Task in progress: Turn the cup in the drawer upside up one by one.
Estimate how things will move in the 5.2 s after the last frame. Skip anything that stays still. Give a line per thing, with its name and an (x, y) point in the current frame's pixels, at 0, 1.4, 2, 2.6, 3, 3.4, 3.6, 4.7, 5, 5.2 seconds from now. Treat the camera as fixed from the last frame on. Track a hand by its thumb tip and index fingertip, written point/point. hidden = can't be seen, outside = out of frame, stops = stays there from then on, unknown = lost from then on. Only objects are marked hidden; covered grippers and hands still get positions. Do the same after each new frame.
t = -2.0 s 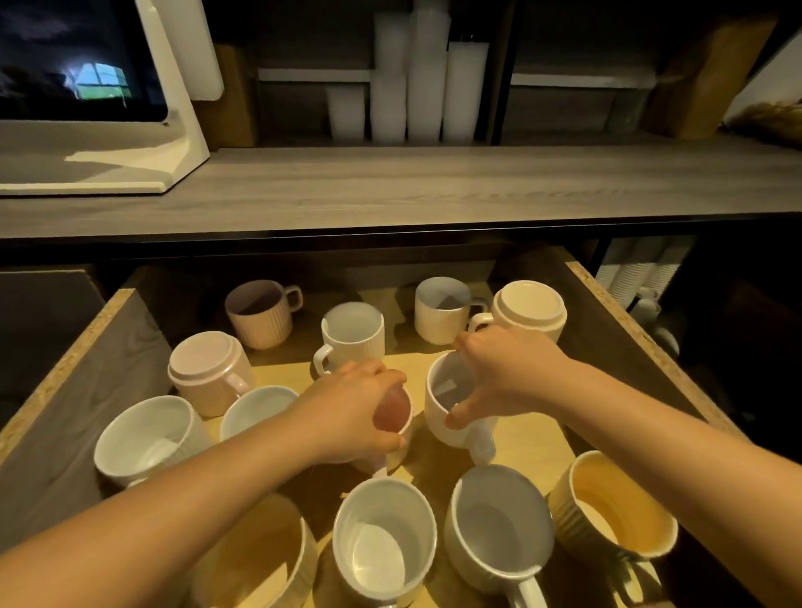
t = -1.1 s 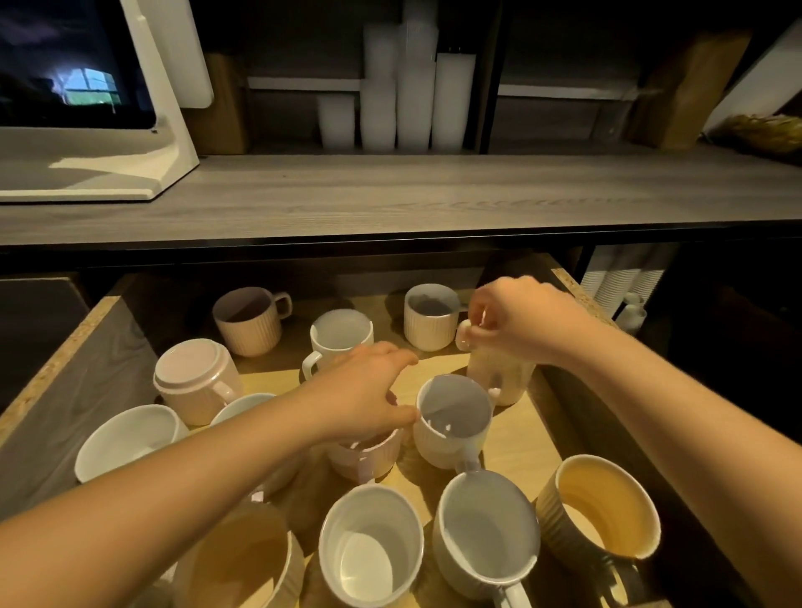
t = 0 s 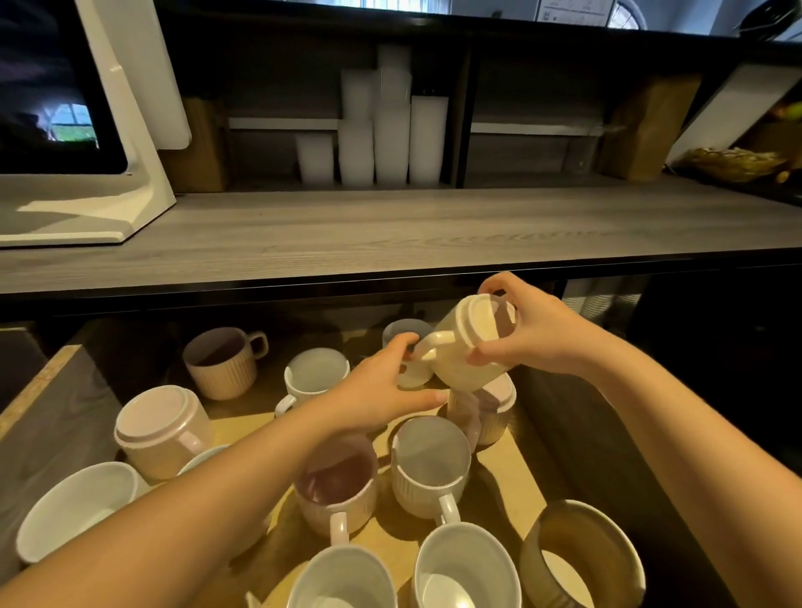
yellow ribbed mug: (469, 341) (452, 372) (516, 406) (520, 441) (508, 445) (511, 454) (513, 455) (491, 416) stops
pink ribbed mug: (164, 431) (164, 431) (164, 431) (164, 431) (164, 431) (164, 431) (164, 431) (174, 433) (184, 432) (184, 430)
pale grey ribbed mug: (430, 466) (430, 466) (430, 466) (430, 466) (430, 466) (434, 473) (434, 472) (413, 485) stops
left hand: (448, 392)/(428, 332) (465, 388)/(446, 305) (503, 439)/(488, 363) (470, 420)/(471, 365) (482, 449)/(474, 391) (480, 474)/(464, 412) (474, 465)/(464, 405) (180, 434)/(182, 374) (183, 442)/(185, 378) (184, 443)/(185, 382)
right hand: (460, 352)/(471, 287) (458, 369)/(448, 319) (502, 421)/(502, 353) (498, 452)/(512, 402) (493, 461)/(493, 395) (501, 473)/(493, 401) (485, 449)/(493, 402) (233, 413)/(247, 391) (220, 421)/(237, 404) (218, 417)/(232, 400)

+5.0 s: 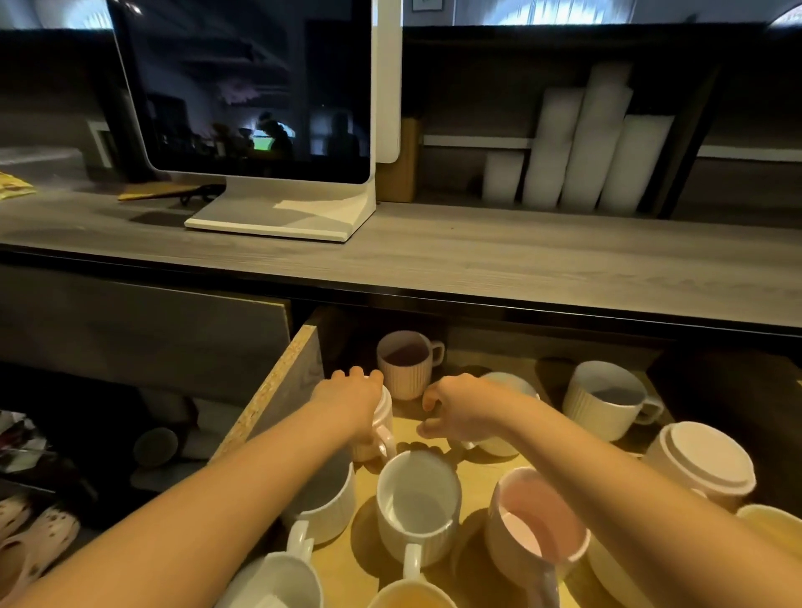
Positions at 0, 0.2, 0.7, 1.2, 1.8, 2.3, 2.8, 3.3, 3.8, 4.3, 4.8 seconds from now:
pink ribbed mug: (373, 424) (374, 422) (385, 402) (397, 358) (364, 382) (346, 403) (345, 403) (343, 401) (344, 393) stops
white ribbed mug: (505, 414) (505, 414) (505, 414) (505, 414) (505, 414) (505, 414) (505, 414) (505, 414) (495, 417) (495, 411) (437, 406)
left hand: (372, 434)/(376, 373) (373, 435)/(376, 377) (394, 420)/(393, 347) (388, 372)/(384, 295) (345, 410)/(359, 344) (324, 415)/(336, 353) (324, 422)/(324, 383) (324, 420)/(328, 377) (415, 422)/(420, 376) (467, 452)/(460, 398) (417, 454)/(406, 412)
right hand: (414, 426)/(423, 411) (411, 421)/(419, 406) (429, 383)/(427, 363) (415, 351)/(394, 354) (348, 390)/(374, 340) (318, 402)/(354, 367) (332, 405)/(355, 365) (341, 405)/(357, 355) (465, 387)/(480, 357) (473, 408)/(503, 381) (418, 418)/(438, 375)

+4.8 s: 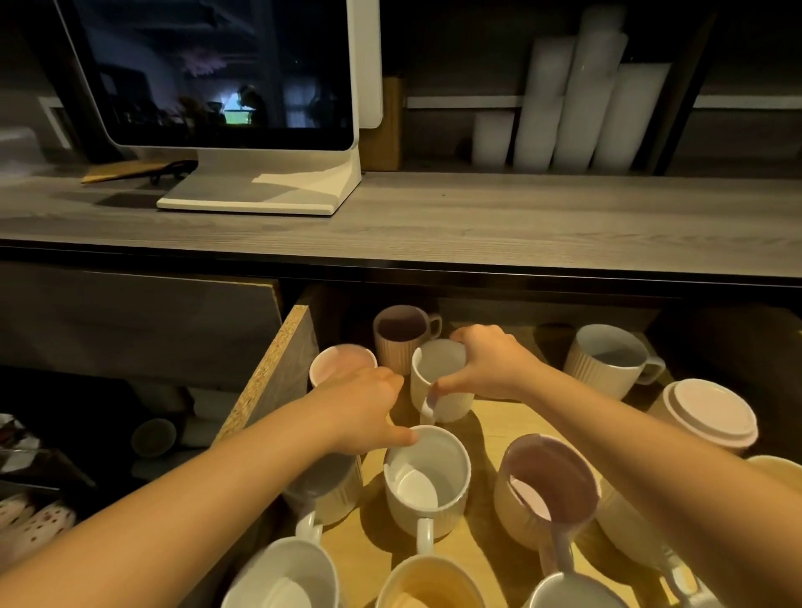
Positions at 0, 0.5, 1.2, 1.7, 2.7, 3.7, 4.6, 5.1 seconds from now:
white ribbed mug: (441, 380) (422, 387) stops
pink ribbed mug: (402, 336) (402, 336) (404, 328) (468, 343) (498, 368) (545, 392) stops
pale grey ribbed mug: (606, 361) (606, 361) (606, 361) (606, 361) (606, 361) (606, 361) (620, 360) (616, 386)
left hand: (423, 429)/(409, 387) (417, 433)/(411, 368) (418, 355)/(390, 353) (469, 352)/(447, 355) (480, 376)/(472, 343) (521, 374)/(510, 338) (647, 371)/(595, 357) (617, 410)/(601, 350)
right hand: (421, 393)/(438, 348) (412, 393)/(409, 352) (433, 328)/(429, 313) (484, 354)/(484, 358) (490, 387)/(495, 354) (552, 380)/(548, 338) (671, 427)/(680, 394) (661, 424)/(656, 351)

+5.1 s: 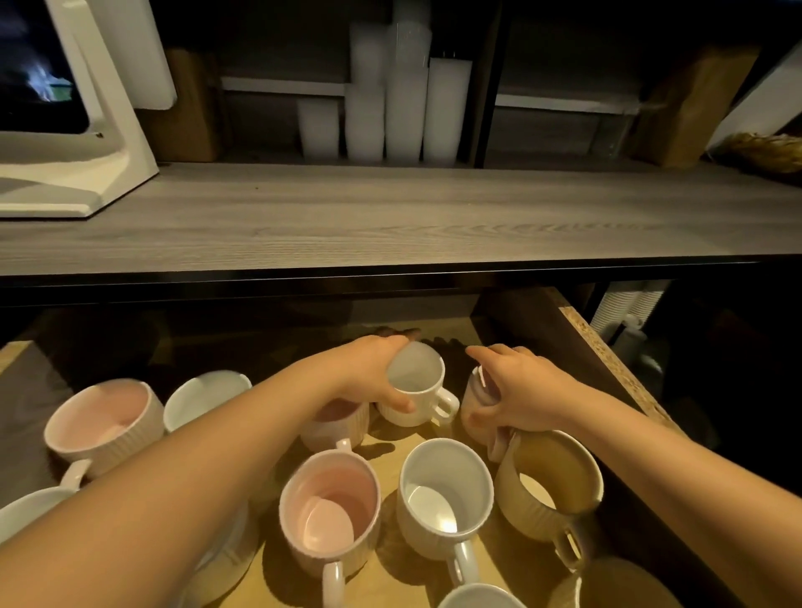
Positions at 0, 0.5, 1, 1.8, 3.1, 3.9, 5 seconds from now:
pink ribbed mug: (336, 424) (333, 407) (331, 406) (322, 394) stops
pale grey ribbed mug: (411, 382) (406, 387) (410, 399) (420, 407) stops
pink ribbed mug: (486, 407) (491, 415) (491, 415) (489, 404) (523, 390) (521, 366) (500, 389)
left hand: (420, 404)/(414, 344) (357, 414)/(350, 351) (354, 414)/(351, 351) (435, 407)/(430, 351) (551, 420)/(527, 310) (527, 410)/(517, 315) (446, 404)/(428, 347)
right hand: (459, 410)/(458, 338) (399, 403)/(386, 342) (382, 411)/(398, 349) (471, 406)/(480, 351) (514, 334)/(486, 341) (505, 370)/(515, 296) (476, 390)/(486, 348)

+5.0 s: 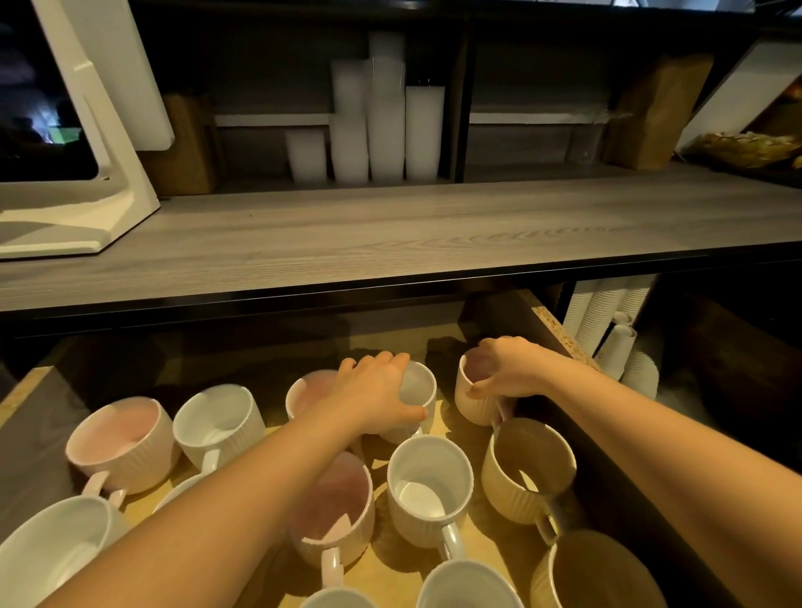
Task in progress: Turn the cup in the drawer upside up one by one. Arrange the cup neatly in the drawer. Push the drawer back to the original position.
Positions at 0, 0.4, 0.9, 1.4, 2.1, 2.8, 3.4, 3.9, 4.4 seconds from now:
wooden drawer: (326, 476) (326, 476) (326, 476) (347, 517) (352, 491) (348, 424) (351, 397) (344, 391) (341, 379)
pink ribbed mug: (482, 386) (480, 403) (492, 427) (492, 427) (492, 427) (492, 427) hidden hidden hidden
left hand: (432, 403)/(415, 352) (413, 416)/(407, 363) outside/(339, 511) outside outside (270, 500)/(228, 420) (295, 373)/(259, 297) (296, 341)/(272, 281) (293, 317)/(273, 262)
right hand: (461, 388)/(470, 349) (444, 400)/(441, 360) outside/(336, 519) outside outside (297, 506)/(356, 424) (304, 355)/(341, 285) (304, 321)/(339, 283) (310, 327)/(336, 297)

